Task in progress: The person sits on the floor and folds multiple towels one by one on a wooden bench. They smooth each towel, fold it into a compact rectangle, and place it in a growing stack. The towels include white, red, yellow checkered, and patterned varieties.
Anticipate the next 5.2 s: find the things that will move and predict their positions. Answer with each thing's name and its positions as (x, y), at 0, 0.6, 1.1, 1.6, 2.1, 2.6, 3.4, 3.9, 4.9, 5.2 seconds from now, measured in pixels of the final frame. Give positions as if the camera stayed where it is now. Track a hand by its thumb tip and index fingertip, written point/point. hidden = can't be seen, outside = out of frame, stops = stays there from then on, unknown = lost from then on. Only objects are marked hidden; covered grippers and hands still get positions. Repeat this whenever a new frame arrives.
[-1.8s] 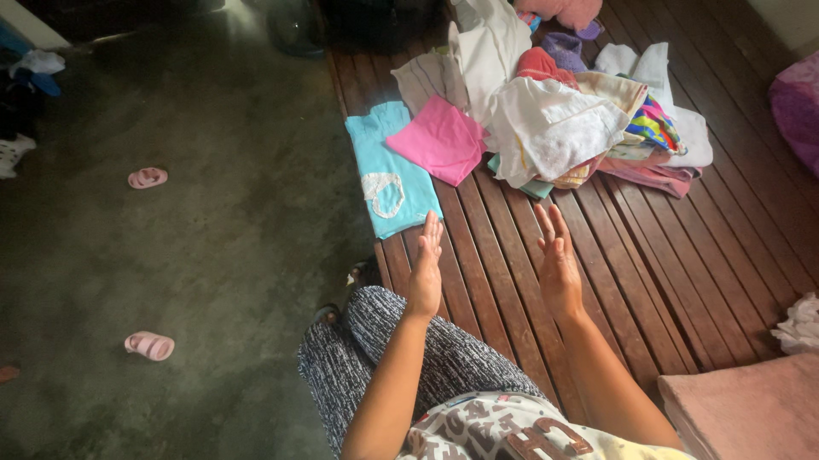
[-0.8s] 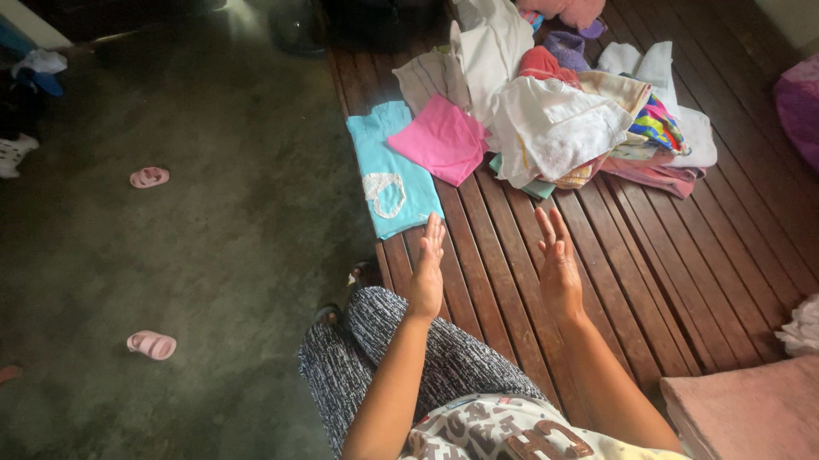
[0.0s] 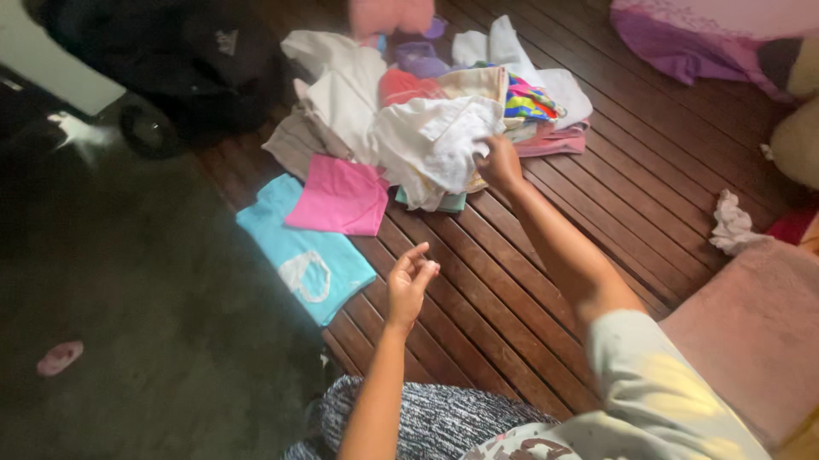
plain white towel: (458, 135) (437, 155) (479, 308) (440, 255) (450, 236) (439, 269) (445, 266) (449, 277) (451, 284) (454, 265)
left hand: (432, 265)/(427, 246) (436, 251)/(425, 227) (464, 272)/(457, 252) (464, 285)/(455, 268) (361, 266)/(368, 246) (369, 299)/(374, 283) (436, 310)/(413, 277) (435, 272)/(413, 245) (412, 270)/(404, 280) (394, 248)/(396, 258)
right hand: (476, 154)/(477, 139) (459, 211)/(455, 201) (467, 261)/(469, 255) (473, 260)/(475, 257) (518, 229)/(525, 220) (451, 313)/(441, 307) (498, 249)/(500, 229) (487, 326)/(491, 338) (497, 301)/(503, 303) (521, 232)/(525, 228)

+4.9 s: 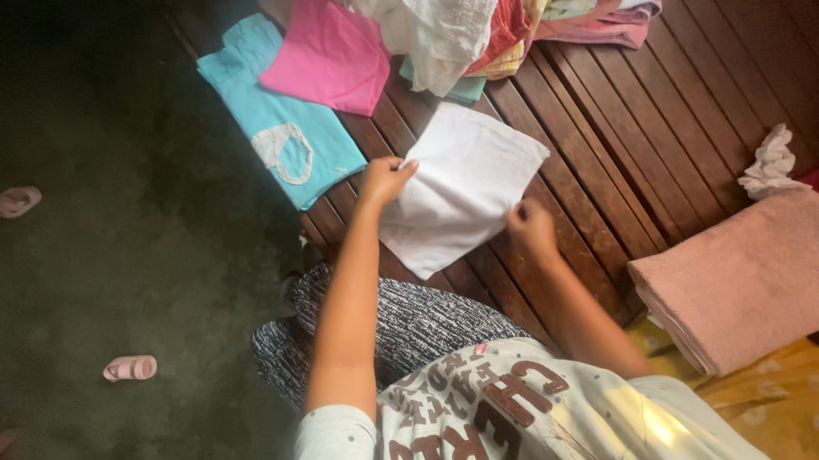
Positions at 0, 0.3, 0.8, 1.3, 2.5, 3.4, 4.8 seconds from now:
plain white towel: (461, 185) (473, 170) (455, 141) (455, 180) (457, 182) (452, 181) (466, 164)
left hand: (418, 164)/(408, 174) (402, 139)/(403, 150) (394, 197)/(382, 195) (411, 217)/(390, 236) (413, 193)/(398, 200) (397, 151)/(389, 153) (452, 207)/(446, 172)
right hand: (507, 209)/(513, 212) (563, 140)/(569, 134) (539, 190)/(533, 176) (504, 210)/(512, 202) (515, 161)/(528, 158) (496, 139)/(492, 128) (459, 198)/(463, 170)

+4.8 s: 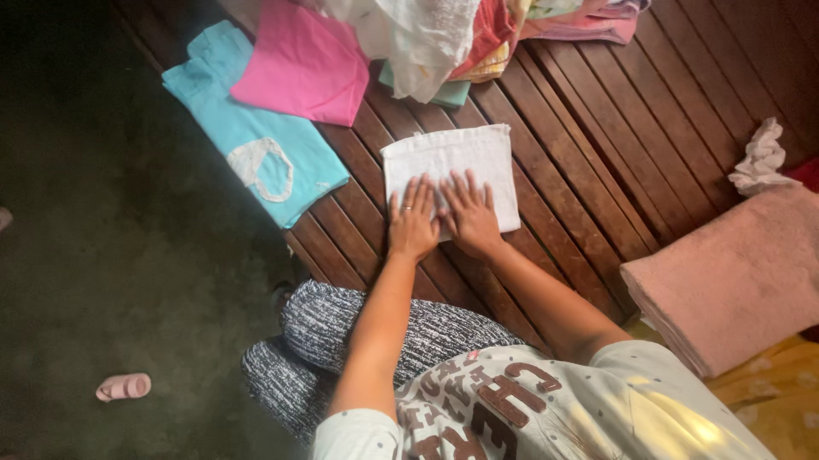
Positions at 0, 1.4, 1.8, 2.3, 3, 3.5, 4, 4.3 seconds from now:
plain white towel: (450, 172) (454, 201) (456, 154) (447, 192) (447, 179) (448, 194) (543, 108) (563, 92)
left hand: (439, 217)/(430, 181) (420, 203)/(404, 198) (403, 192)/(397, 181) (411, 214)/(404, 207) (440, 212)/(429, 179) (393, 206)/(392, 190) (384, 209)/(387, 203) (386, 211)/(389, 203)
right hand: (445, 209)/(447, 179) (495, 192)/(507, 187) (522, 168)/(526, 164) (489, 192)/(501, 180) (440, 198)/(439, 171) (444, 193)/(437, 164) (553, 106)/(553, 101) (568, 100)/(567, 95)

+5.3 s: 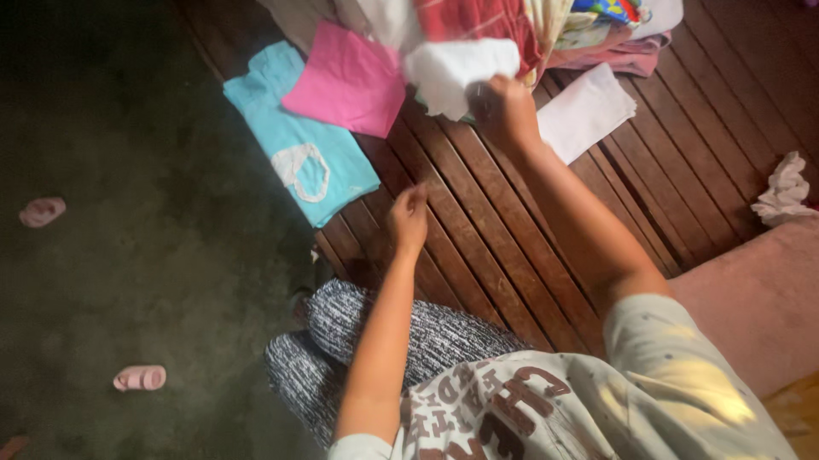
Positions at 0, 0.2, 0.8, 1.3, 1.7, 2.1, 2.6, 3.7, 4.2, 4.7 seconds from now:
white towel with blue and yellow stripes: (458, 73) (456, 150) (449, 201) (457, 215) (451, 137) (451, 197) (452, 209) (452, 218) (452, 226) (447, 224)
left hand: (423, 189)/(422, 188) (413, 186)/(432, 187) (444, 248)/(419, 237) (411, 203)/(397, 172) (383, 181)/(378, 167) (414, 246)/(417, 234) (420, 227)/(407, 222) (416, 189)/(397, 175) (419, 193)/(421, 183) (409, 204)/(415, 197)
right hand: (477, 103)/(478, 104) (460, 214)/(460, 210) (486, 202)/(507, 186) (515, 145)/(514, 129) (551, 114)/(555, 104) (502, 224)/(497, 213) (483, 166)/(488, 147) (465, 186)/(464, 175) (466, 205)/(469, 191) (485, 178)/(489, 168)

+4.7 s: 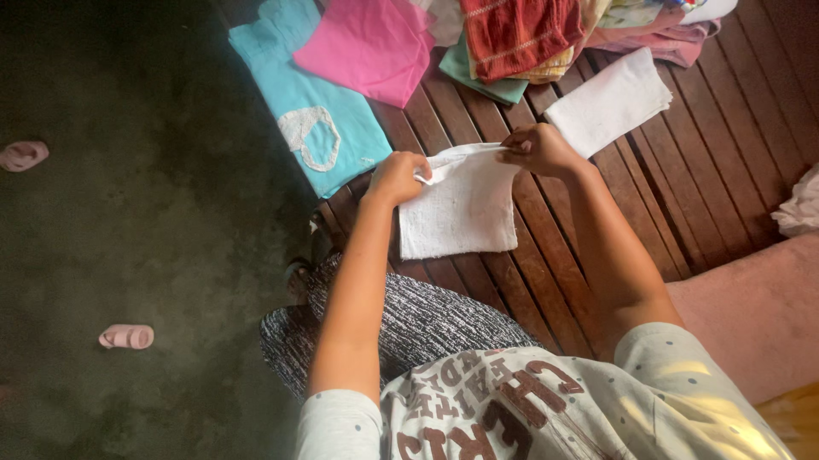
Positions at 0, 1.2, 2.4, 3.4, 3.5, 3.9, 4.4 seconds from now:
white towel with blue and yellow stripes: (458, 204) (466, 103) (464, 162) (458, 162) (460, 162) (467, 99) (470, 201)
left hand: (419, 181)/(426, 175) (397, 132)/(378, 120) (453, 180)/(431, 151) (435, 196)/(410, 197) (433, 201)/(413, 197) (415, 152)/(408, 139) (434, 257)/(436, 244)
right hand: (500, 159)/(505, 149) (557, 106)/(569, 92) (489, 160)/(504, 133) (414, 143)/(411, 126) (418, 142)/(420, 129) (511, 66)/(507, 45) (542, 224)/(521, 224)

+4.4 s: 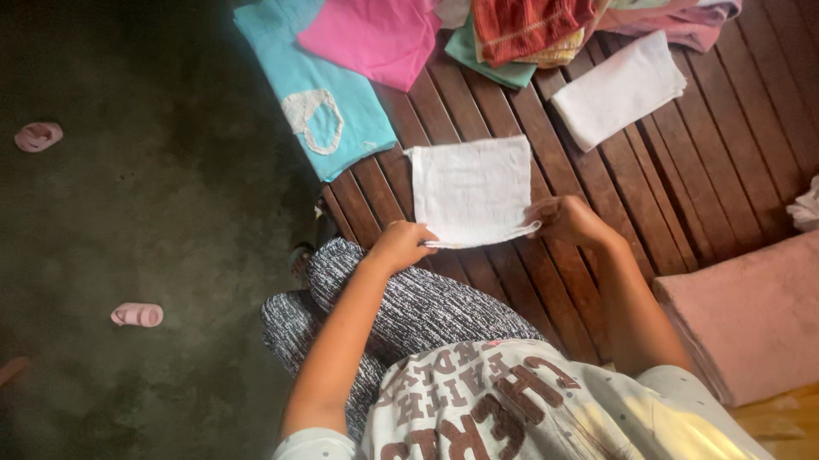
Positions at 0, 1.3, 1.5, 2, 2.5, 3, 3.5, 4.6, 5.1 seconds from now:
white towel with blue and yellow stripes: (471, 192) (476, 171) (476, 171) (480, 193) (507, 183) (640, 79) (625, 89) stops
red towel with heart pattern: (531, 28) (531, 28) (531, 28) (531, 28) (531, 28) (531, 28) (531, 28) (467, 135) (461, 148)
left hand: (434, 247)/(436, 235) (462, 181)/(455, 147) (462, 180)/(447, 146) (447, 196)/(433, 188) (466, 196)/(458, 181) (575, 113)/(555, 90) (497, 192)/(502, 161) (422, 165)/(391, 144) (400, 185)/(399, 176)
right hand: (544, 216)/(523, 215) (477, 172)/(490, 144) (508, 157)/(525, 130) (513, 178)/(525, 163) (545, 164)/(550, 158) (695, 51)/(709, 38) (595, 94)/(626, 67) (441, 247)/(418, 240) (520, 160)/(528, 153)

